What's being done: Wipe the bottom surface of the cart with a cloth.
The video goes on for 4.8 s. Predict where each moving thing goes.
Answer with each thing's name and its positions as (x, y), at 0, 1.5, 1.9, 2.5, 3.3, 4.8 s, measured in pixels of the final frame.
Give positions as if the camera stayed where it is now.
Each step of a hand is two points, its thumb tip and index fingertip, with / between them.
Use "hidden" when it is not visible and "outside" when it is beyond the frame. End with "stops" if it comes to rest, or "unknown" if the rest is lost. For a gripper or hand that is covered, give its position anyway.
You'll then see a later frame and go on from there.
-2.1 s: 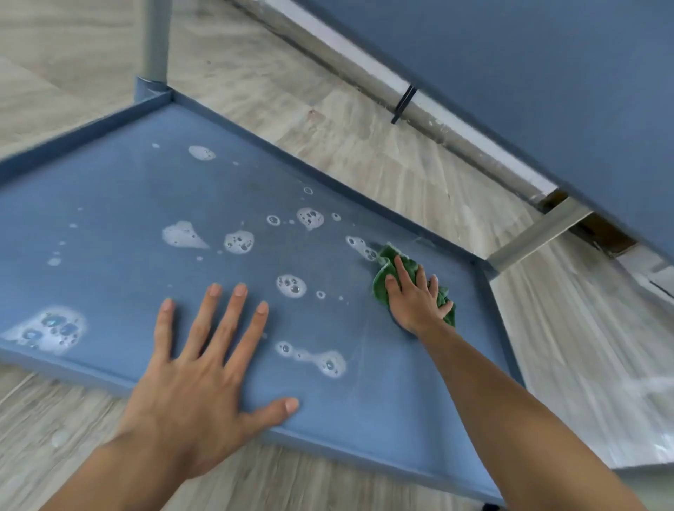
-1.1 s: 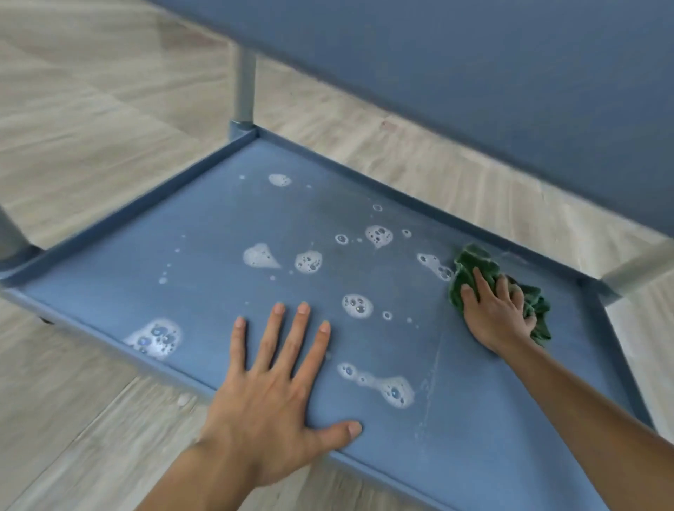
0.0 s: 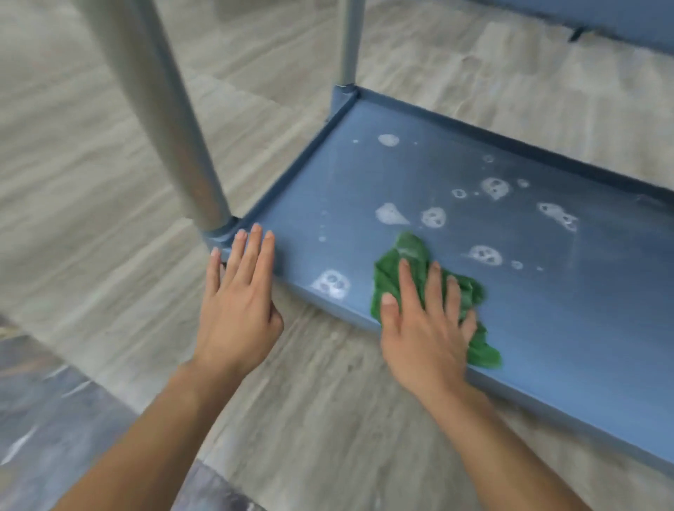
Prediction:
green cloth: (427, 298) outside (387, 224) (382, 193) outside (438, 167)
left hand: (254, 301)/(264, 237) (419, 334)/(400, 294) (403, 339)/(391, 304) (435, 328)/(421, 289) (406, 325)/(397, 281) (406, 319)/(397, 284)
right hand: (391, 297)/(408, 262) (661, 366)/outside (361, 226)/(367, 197) (369, 201)/(368, 178) outside (421, 164)/(421, 149)

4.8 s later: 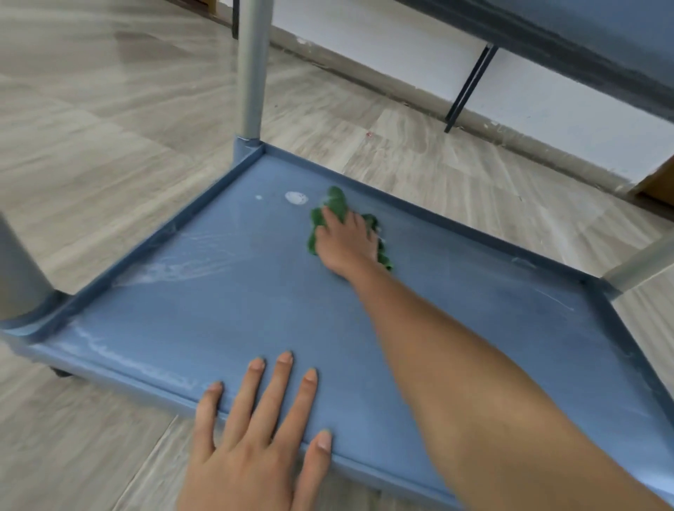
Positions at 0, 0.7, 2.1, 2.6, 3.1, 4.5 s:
green cloth: (343, 228) (302, 215) hidden (409, 215) hidden (130, 328)
left hand: (309, 425)/(297, 373) (311, 419)/(302, 364) (325, 415)/(314, 369) (310, 391)/(313, 361) unknown
right hand: (326, 224)/(326, 208) (296, 226)/(290, 205) unknown

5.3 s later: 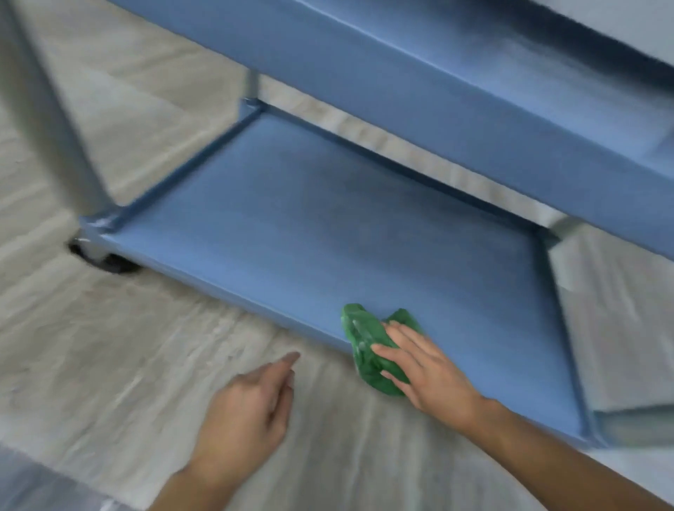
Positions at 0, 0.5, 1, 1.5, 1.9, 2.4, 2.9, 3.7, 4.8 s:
green cloth: (377, 346) (504, 363) (427, 299) (467, 325) (501, 347) (549, 377) (309, 291) (122, 221) hidden
left hand: (293, 388)/(302, 363) (422, 351)/(416, 328) (423, 352)/(402, 320) (421, 353)/(398, 313) (422, 352)/(396, 311) (435, 353)/(401, 307) (241, 352)/(236, 296) (103, 353)/(88, 304) unknown
right hand: (386, 369)/(381, 342) (537, 379)/(507, 342) (412, 314)/(403, 289) unknown

